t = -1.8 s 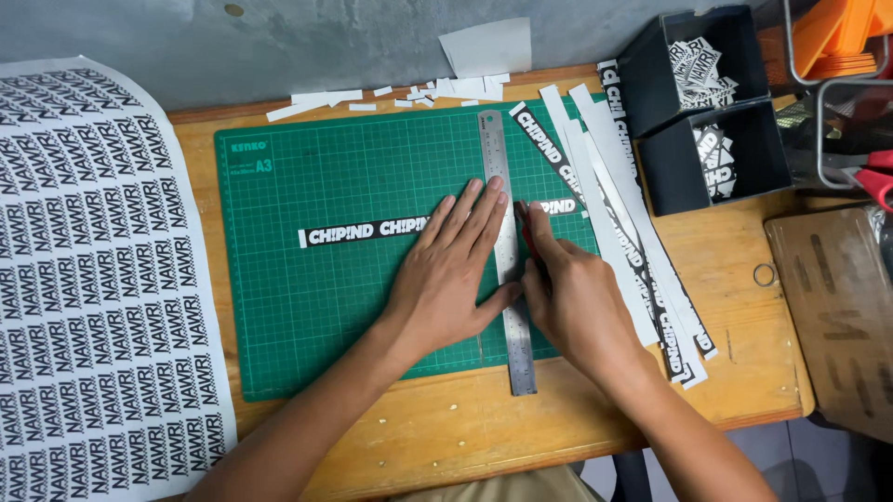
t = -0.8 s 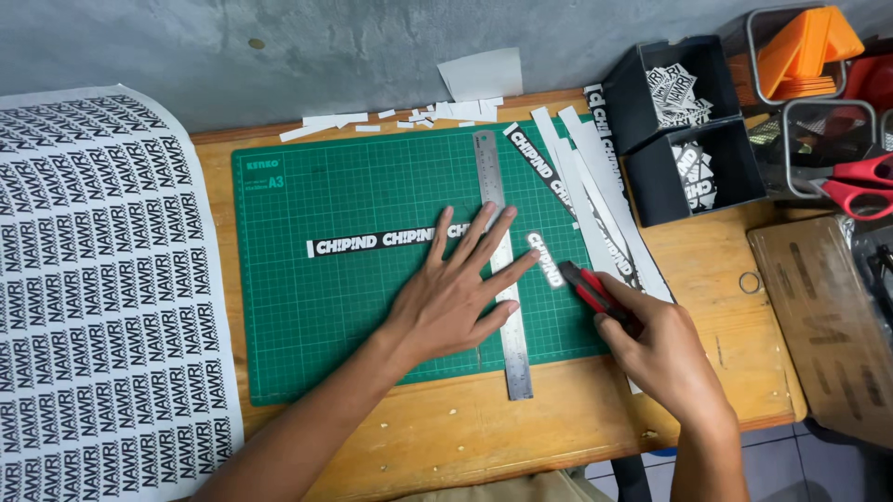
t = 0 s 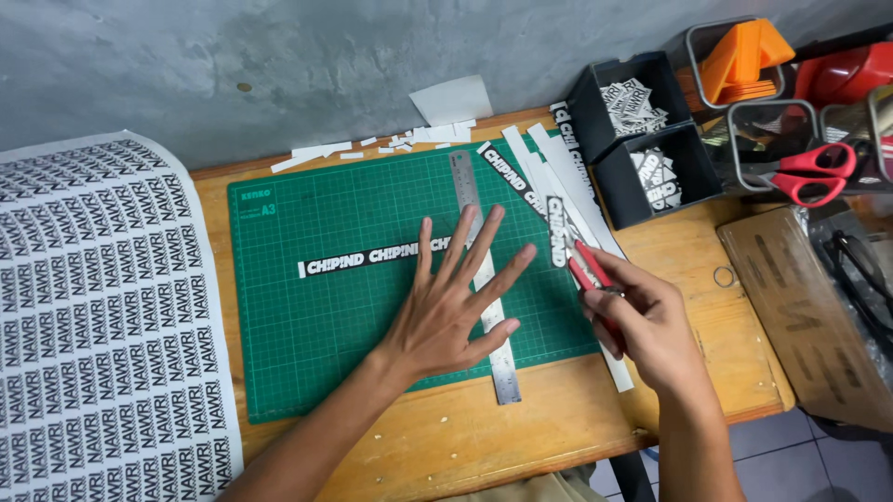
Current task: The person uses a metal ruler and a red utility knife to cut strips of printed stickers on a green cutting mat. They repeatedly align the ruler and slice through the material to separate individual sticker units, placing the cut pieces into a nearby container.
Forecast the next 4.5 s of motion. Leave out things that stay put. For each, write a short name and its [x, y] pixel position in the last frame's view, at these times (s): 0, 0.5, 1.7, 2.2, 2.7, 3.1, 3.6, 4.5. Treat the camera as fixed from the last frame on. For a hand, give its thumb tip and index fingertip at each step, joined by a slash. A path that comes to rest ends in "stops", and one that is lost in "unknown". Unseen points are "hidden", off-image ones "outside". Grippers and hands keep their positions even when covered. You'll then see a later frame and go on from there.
red utility knife: [593, 279] [714, 195] [533, 227] [533, 228] [530, 229] [513, 237] stops
black CHIPIND sticker strip: [388, 255] [388, 255] [411, 255] [428, 253] [442, 246] stops
cut CHIPIND sticker: [557, 231] [686, 167] hidden hidden hidden hidden hidden hidden
left hand: [522, 324]/[532, 252] [616, 313]/[648, 246] [471, 303]/[443, 243] [473, 299]/[448, 250] [476, 290]/[465, 241] [501, 320]/[491, 253] [515, 328]/[488, 241] [512, 330]/[475, 236]
right hand: [592, 292]/[579, 247] [715, 231]/[727, 172] [531, 248]/[533, 206] [534, 250]/[535, 207] [531, 251]/[531, 210] [520, 260]/[519, 219] stops

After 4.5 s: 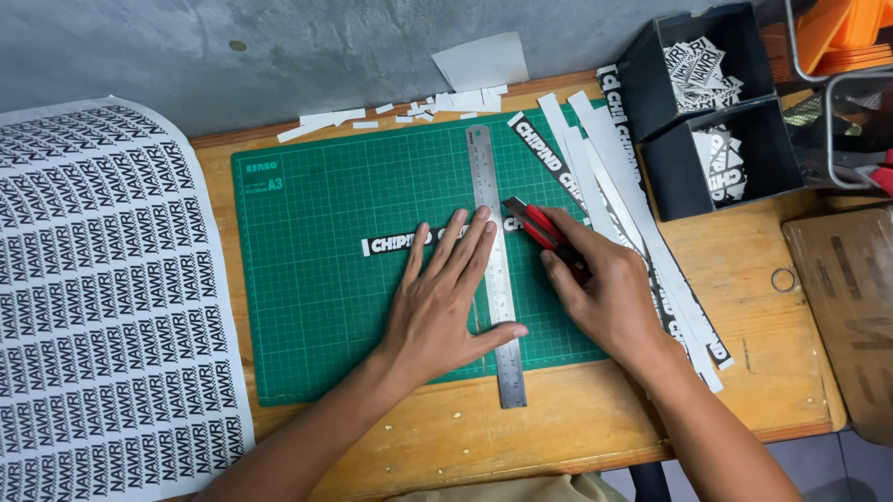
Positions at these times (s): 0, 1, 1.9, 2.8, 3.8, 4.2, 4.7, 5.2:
red utility knife: [540, 230] [541, 230] [624, 194] [622, 190] [514, 253] [544, 295] [588, 294] [617, 298]
black CHIPIND sticker strip: [463, 233] [462, 232] [462, 230] [460, 230] [427, 239] [420, 242] [421, 241] [430, 247]
cut CHIPIND sticker: hidden hidden hidden hidden [531, 221] [532, 249] [531, 243] [549, 249]
left hand: [532, 330]/[496, 225] [532, 332]/[494, 229] [518, 311]/[493, 228] [518, 314]/[493, 229] [510, 318]/[490, 241] [508, 319]/[492, 241] [508, 311]/[528, 250] [543, 309]/[590, 251]
right hand: [549, 257]/[550, 211] [549, 256]/[547, 211] [610, 215]/[630, 168] [608, 211]/[628, 160] [524, 286]/[518, 224] [543, 327]/[547, 266] [590, 322]/[586, 264] [611, 322]/[610, 259]

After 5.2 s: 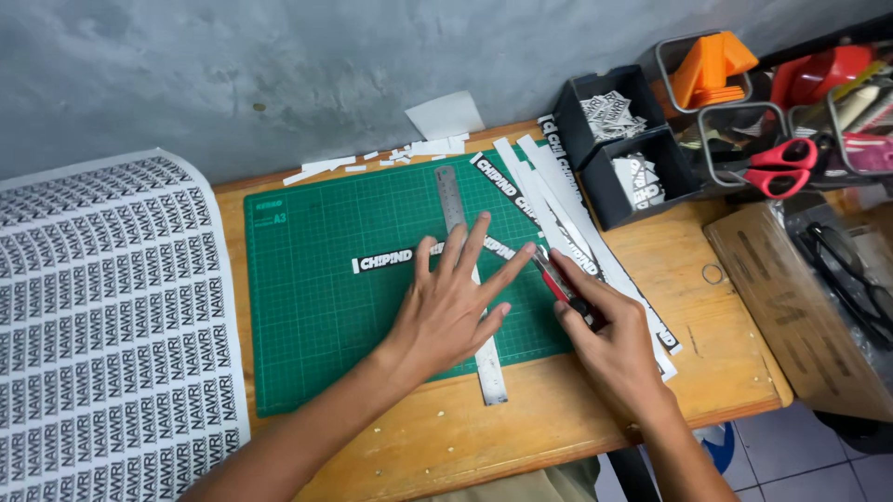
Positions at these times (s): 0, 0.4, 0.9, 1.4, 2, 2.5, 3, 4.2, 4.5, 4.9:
red utility knife: [561, 284] [562, 292] [580, 278] [698, 248] [571, 257] [522, 238] [502, 244] stops
black CHIPIND sticker strip: [407, 255] [410, 255] [413, 256] [411, 259] [404, 256] [433, 254] [451, 244] stops
cut CHIPIND sticker: [504, 251] [499, 245] [528, 226] [671, 188] hidden hidden hidden hidden hidden hidden
left hand: [506, 304]/[534, 248] [496, 295]/[507, 252] [517, 290]/[553, 238] [601, 245]/[657, 185] [455, 309]/[427, 250] [473, 310]/[430, 253] [477, 304]/[437, 250] [481, 308]/[462, 249] stops
right hand: [559, 305]/[552, 254] [563, 314]/[556, 268] [574, 300]/[571, 247] [686, 267]/[702, 215] [576, 282]/[564, 233] [521, 261]/[522, 211] [500, 265]/[498, 216] stops

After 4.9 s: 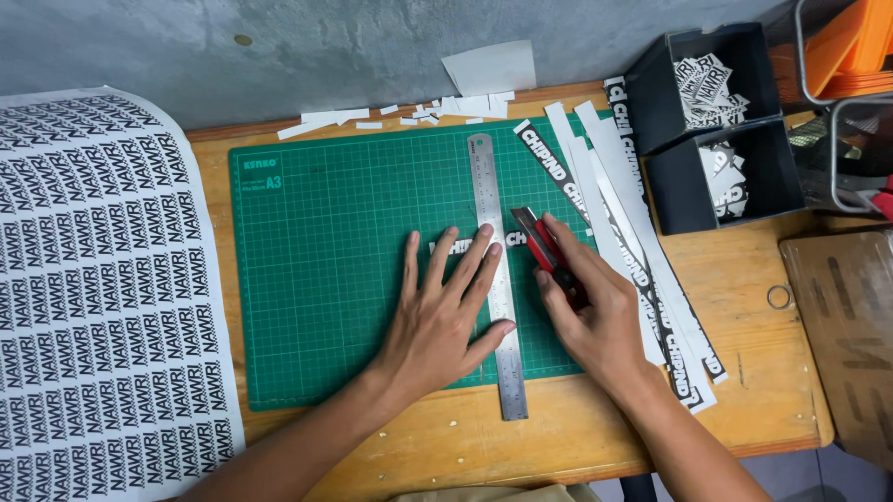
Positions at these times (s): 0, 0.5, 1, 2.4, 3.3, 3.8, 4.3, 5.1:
red utility knife: [543, 250] [611, 227] [615, 222] [527, 266] [536, 295] [597, 316] [698, 322] [830, 282]
black CHIPIND sticker strip: [487, 243] [496, 240] [496, 240] [474, 245] [456, 246] [464, 244] stops
cut CHIPIND sticker: hidden hidden hidden [540, 234] [527, 260] [536, 269] [633, 255] [747, 204]
left hand: [515, 319]/[502, 245] [519, 323]/[501, 250] [520, 324]/[502, 253] [507, 327]/[498, 263] [508, 323]/[496, 263] [505, 322]/[545, 274] [575, 292]/[681, 268] [634, 251]/[731, 183]
right hand: [541, 274]/[548, 217] [594, 247]/[631, 187] [601, 243]/[636, 184] [528, 295]/[534, 240] [538, 333]/[539, 265] [601, 343]/[596, 289] [688, 346]/[707, 289] [806, 308]/[843, 255]

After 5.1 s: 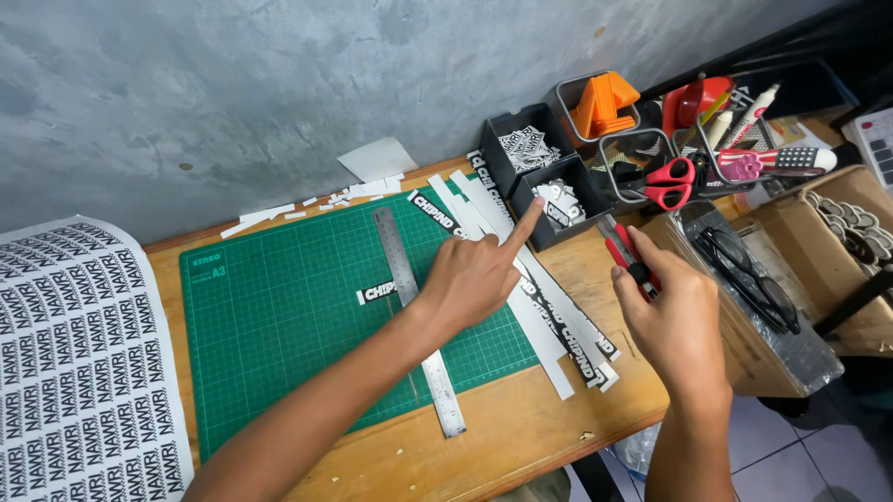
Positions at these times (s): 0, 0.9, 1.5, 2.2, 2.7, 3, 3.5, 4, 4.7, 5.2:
red utility knife: [627, 252] [591, 230] [448, 280] [430, 280] [432, 270] [433, 271] [433, 272] [454, 254] [435, 269] [437, 268]
black CHIPIND sticker strip: [382, 290] [382, 290] [391, 290] [412, 280] [412, 274] stops
left hand: [503, 265]/[541, 201] [440, 333]/[459, 291] [395, 338]/[367, 287] [418, 346]/[405, 291] [421, 351]/[413, 302] [429, 361]/[411, 314] [439, 373]/[420, 298] [440, 374]/[411, 294] [438, 374]/[408, 291] [441, 383]/[411, 302]
right hand: [619, 275]/[628, 233] [587, 251]/[596, 212] [454, 299]/[448, 260] [434, 301]/[427, 259] [435, 289]/[430, 250] [438, 290]/[433, 249] [436, 291]/[431, 249] [455, 275]/[456, 232] [439, 290]/[436, 249] [442, 287]/[439, 248]

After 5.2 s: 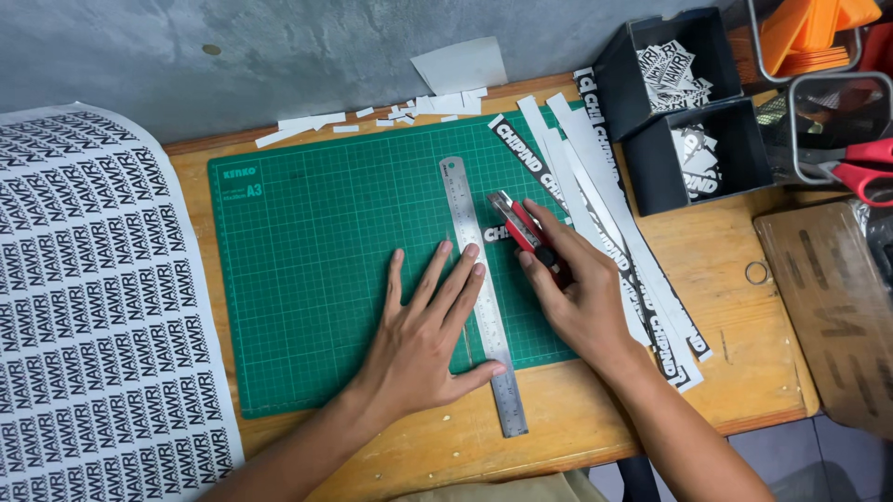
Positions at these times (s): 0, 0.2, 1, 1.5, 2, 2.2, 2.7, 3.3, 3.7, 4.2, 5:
red utility knife: [523, 230] [523, 230] [532, 225] [574, 210] [566, 211] [567, 211] [566, 209] [565, 209] [599, 197] [571, 209] [570, 207]
right hand: [525, 255]/[530, 204] [526, 255]/[530, 202] [531, 250]/[539, 197] [564, 230]/[582, 179] [560, 233]/[576, 181] [560, 232]/[575, 180] [559, 231]/[575, 178] [557, 231]/[573, 178] [586, 219]/[613, 170] [563, 233]/[577, 183] [563, 235]/[579, 186]

